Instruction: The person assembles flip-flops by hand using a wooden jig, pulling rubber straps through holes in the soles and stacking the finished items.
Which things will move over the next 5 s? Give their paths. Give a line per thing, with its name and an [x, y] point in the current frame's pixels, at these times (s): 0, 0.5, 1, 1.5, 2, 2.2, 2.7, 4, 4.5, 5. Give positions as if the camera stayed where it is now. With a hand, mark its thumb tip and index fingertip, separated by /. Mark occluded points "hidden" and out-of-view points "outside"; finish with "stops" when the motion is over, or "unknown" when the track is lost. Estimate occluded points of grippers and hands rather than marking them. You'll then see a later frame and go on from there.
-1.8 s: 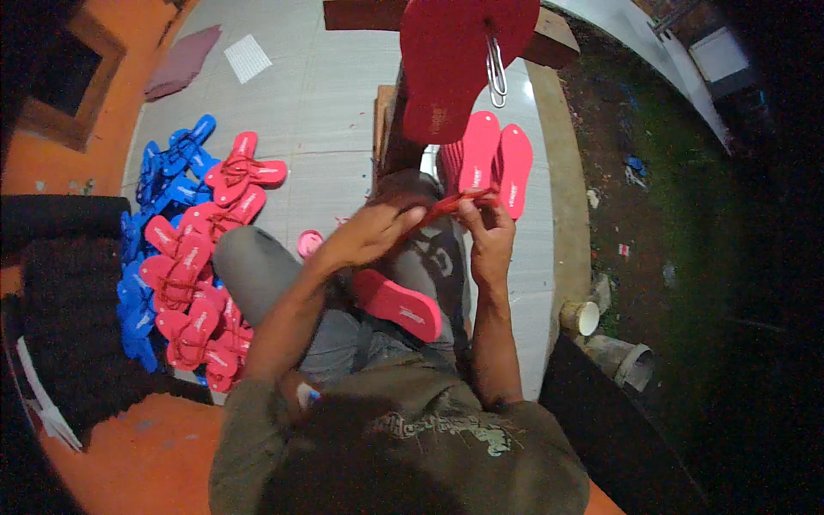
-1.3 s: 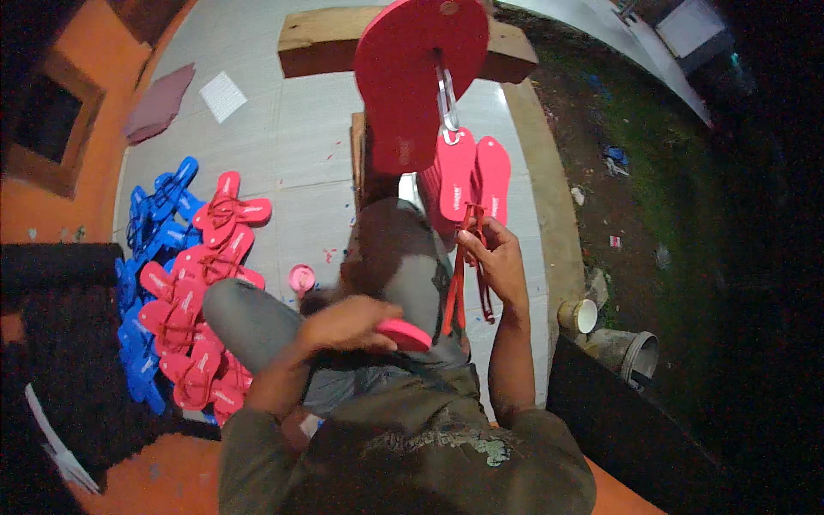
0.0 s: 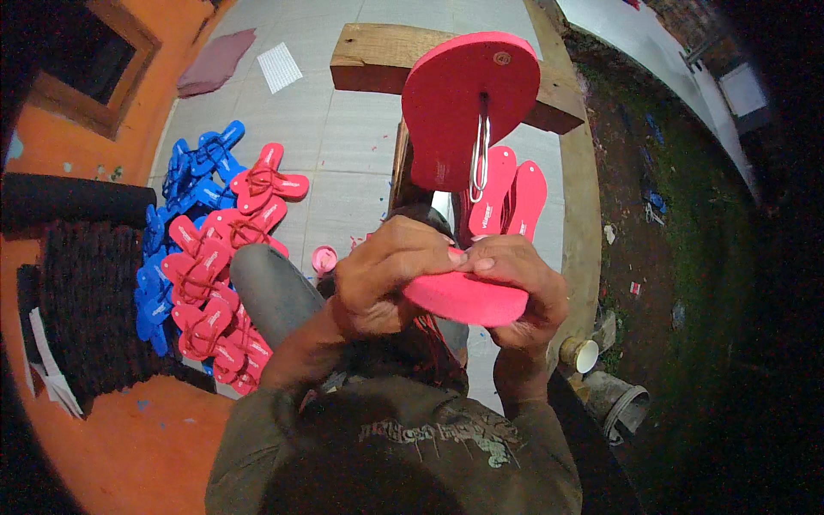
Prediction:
pink flip-flop sole: [463, 294] [471, 254] [482, 251] [495, 121] [485, 115] stops
red rubber strap: [435, 345] [435, 345] [435, 345] [435, 345] [418, 305] [408, 315] [429, 335] [360, 270] [362, 269] [396, 273]
red rubber strap: [440, 358] [440, 358] [440, 358] [440, 358] [412, 319] [368, 316] [355, 253] hidden hidden hidden
left hand: [455, 308]/[453, 260] [459, 262]/[462, 238] [453, 239]/[463, 218] [443, 117]/[364, 84] [414, 311]/[411, 298] [356, 319]/[362, 321] [348, 274]/[352, 257] [356, 237]/[363, 248] [354, 233]/[361, 243] [384, 256]/[384, 253]
right hand: [463, 303]/[471, 264] [506, 258]/[507, 247] [512, 245]/[506, 232] [526, 132]/[597, 116] [419, 304]/[426, 289] [443, 331]/[436, 325] [445, 337]/[447, 339] [384, 217]/[373, 227] [380, 215]/[368, 228] [417, 235]/[411, 238]

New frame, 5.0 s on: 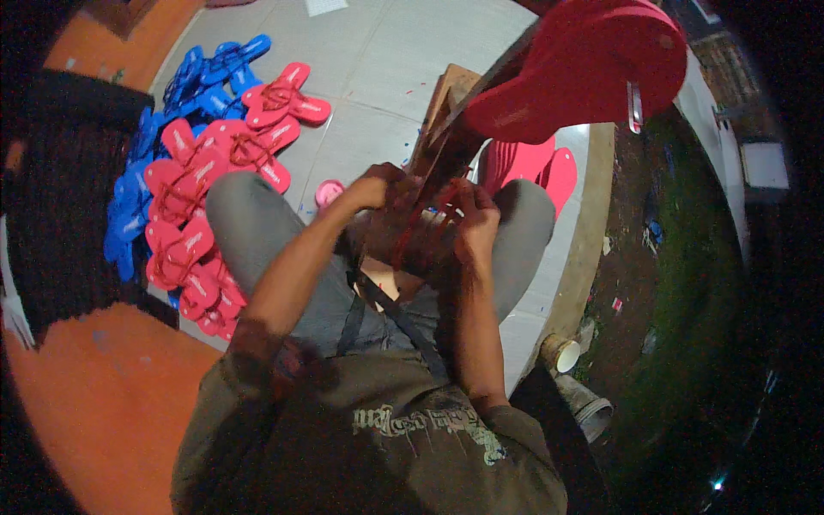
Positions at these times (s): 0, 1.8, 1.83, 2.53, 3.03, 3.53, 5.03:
red rubber strap: [431, 219] [472, 212] [473, 212] [495, 204] [477, 226] [470, 236] [432, 174]
red rubber strap: hidden [419, 239] [423, 239] [463, 196] [442, 242] [434, 233] [394, 237]
left hand: [406, 202]/[405, 199] [424, 228]/[441, 222] [431, 230]/[442, 224] [488, 210]/[479, 206] [476, 206]/[469, 210] [475, 205]/[468, 205] [439, 142]/[436, 155]
right hand: [463, 183]/[452, 185] [495, 172]/[494, 176] [494, 173]/[492, 176] [498, 201]/[494, 194] [515, 210]/[491, 213] [509, 207]/[489, 207] [433, 210]/[445, 195]

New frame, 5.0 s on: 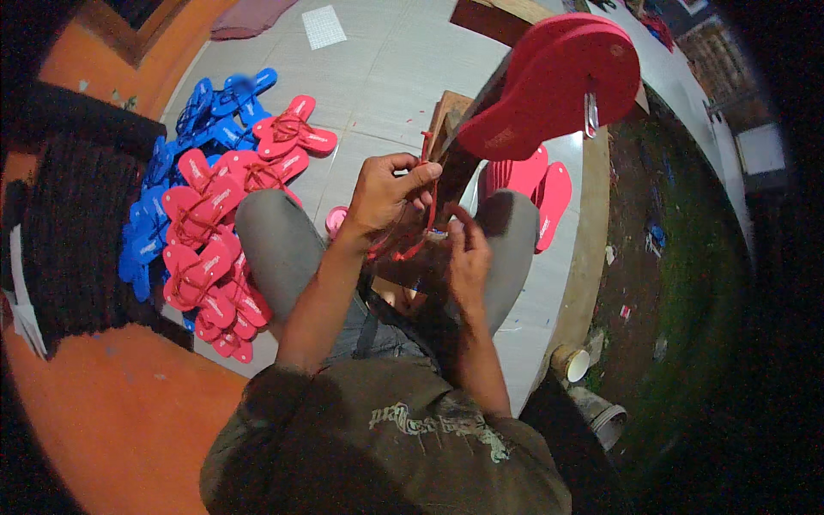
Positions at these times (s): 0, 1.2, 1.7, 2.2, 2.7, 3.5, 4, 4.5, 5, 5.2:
pink flip-flop sole: [554, 93] [554, 93] [554, 93] [554, 93] [554, 93] [554, 93] [558, 102] [569, 120] [564, 164] [576, 176]
red rubber strap: [429, 193] [445, 217] [479, 227] [475, 226] [574, 209] [595, 167] [573, 137] [575, 196] [571, 265] [612, 251]
red rubber strap: [399, 251] hidden [434, 284] hidden hidden hidden hidden hidden hidden hidden
left hand: [435, 165]/[433, 177] [437, 205]/[444, 222] [455, 250]/[450, 248] [456, 257]/[451, 252] [460, 238]/[439, 199] [455, 251]/[440, 220] [444, 197]/[437, 190] [604, 75]/[581, 72] [588, 145]/[564, 138] [599, 152]/[576, 140]
right hand: [435, 228]/[445, 214] [480, 204]/[456, 206] [471, 230]/[463, 226] [514, 194]/[505, 183] [595, 179]/[574, 173] [589, 156]/[592, 143] [602, 92]/[612, 82] [614, 101]/[600, 91] [586, 158]/[592, 158] [585, 162]/[598, 150]

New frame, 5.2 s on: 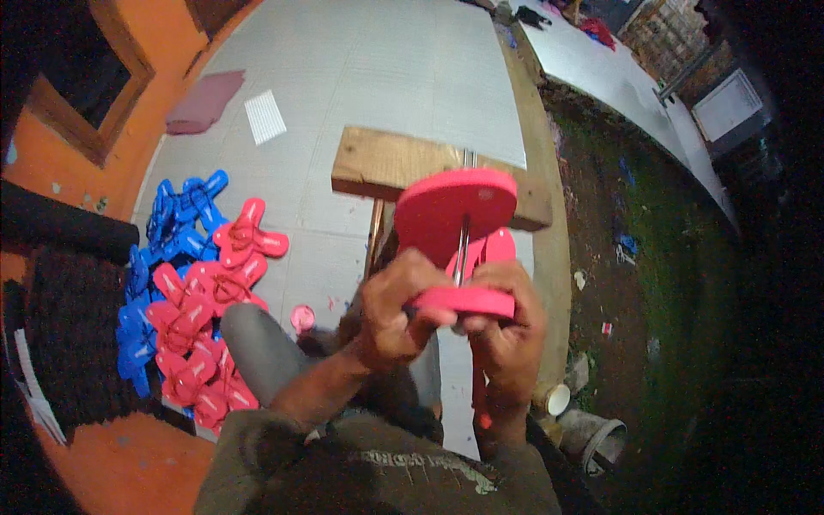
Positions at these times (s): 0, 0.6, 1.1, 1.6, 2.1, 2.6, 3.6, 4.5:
pink flip-flop sole: [461, 304] [434, 330] [380, 301] [429, 342] [426, 335] [460, 207] [430, 216] [439, 215]
red rubber strap: [482, 380] [413, 379] [399, 391] [387, 387] [373, 382] [354, 375] [345, 298] [458, 289]
left hand: [446, 319]/[444, 288] [431, 397]/[403, 356] [319, 293]/[357, 275] [416, 346]/[426, 324] [415, 333]/[425, 313] [449, 232]/[409, 193] [289, 304]/[296, 292] [483, 210]/[438, 174]
right hand: [449, 313]/[471, 288] [438, 368]/[452, 347] [437, 351]/[457, 321] [470, 353]/[455, 321] [467, 349]/[457, 319] [481, 234]/[488, 243] [467, 366]/[464, 355] [467, 275]/[451, 274]

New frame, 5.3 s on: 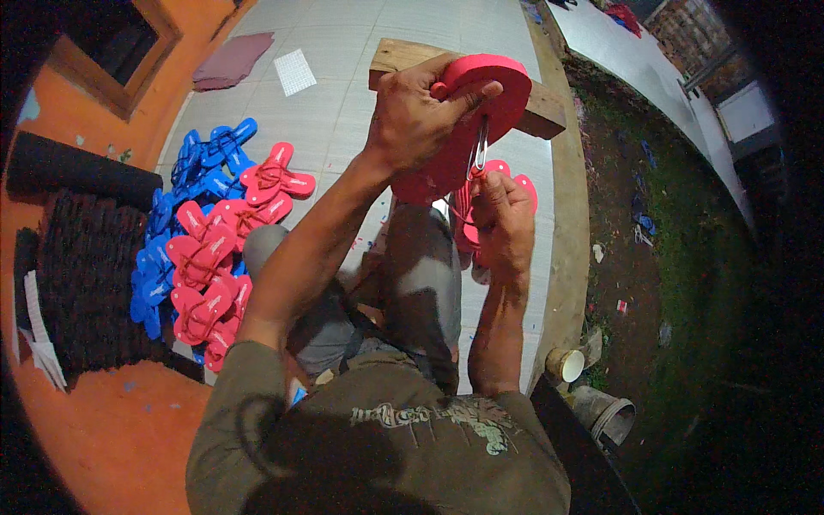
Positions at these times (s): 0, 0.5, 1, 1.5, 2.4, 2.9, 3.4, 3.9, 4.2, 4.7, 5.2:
pink flip-flop sole: [461, 131] [465, 140] [453, 128] [464, 171] [490, 246] [494, 246] [507, 214] [486, 251] [491, 241] [493, 132] [497, 138]
red rubber strap: [469, 193] [477, 197] [457, 198] [456, 202] hidden hidden [475, 245] [448, 226] [434, 216] [413, 203] [404, 241]
left hand: [500, 96]/[483, 78] [491, 79]/[473, 74] [481, 93]/[468, 78] [461, 130]/[446, 125] [460, 222]/[458, 189] [472, 218]/[467, 181] [480, 199]/[466, 169] [459, 226]/[462, 198] [469, 199]/[469, 173] [400, 200]/[372, 185] [368, 241]/[367, 223]
right hand: [493, 175]/[469, 188] [497, 156]/[481, 171] [515, 103]/[495, 105] [502, 145]/[485, 154] [494, 221]/[503, 206] [501, 211]/[509, 204] [488, 218]/[508, 190] [490, 225]/[502, 217] [501, 209]/[510, 200] [497, 130]/[516, 114] [497, 133]/[516, 114]

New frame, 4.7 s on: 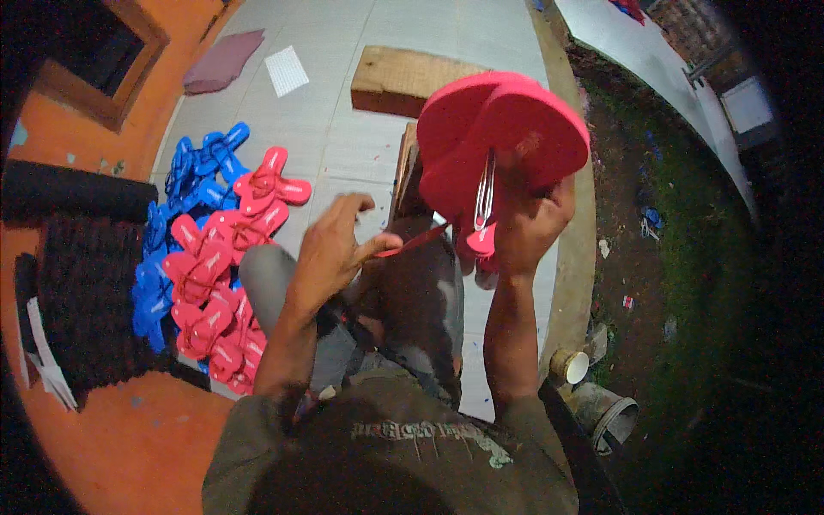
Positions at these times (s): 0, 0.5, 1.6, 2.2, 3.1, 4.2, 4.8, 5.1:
pink flip-flop sole: [505, 152] [493, 192] [519, 168] [538, 177] [446, 386] [283, 248] [381, 322] [381, 322]
red rubber strap: [415, 239] [397, 294] [461, 213] [485, 209] hidden [283, 244] [382, 320] hidden
red rubber strap: hidden hidden hidden hidden hidden hidden [420, 302] [402, 275]
left hand: [401, 231]/[370, 212] [367, 271]/[367, 249] [463, 216]/[458, 205] [486, 189]/[477, 226] [444, 297]/[449, 263] [250, 235]/[240, 238] [394, 267]/[393, 261] [409, 264]/[412, 256]
right hand: [511, 160]/[533, 141] [511, 163]/[533, 139] [515, 161]/[531, 142] [515, 158]/[528, 135] [485, 323]/[496, 297] [384, 278]/[393, 274] [413, 293]/[411, 291] [433, 279]/[437, 267]

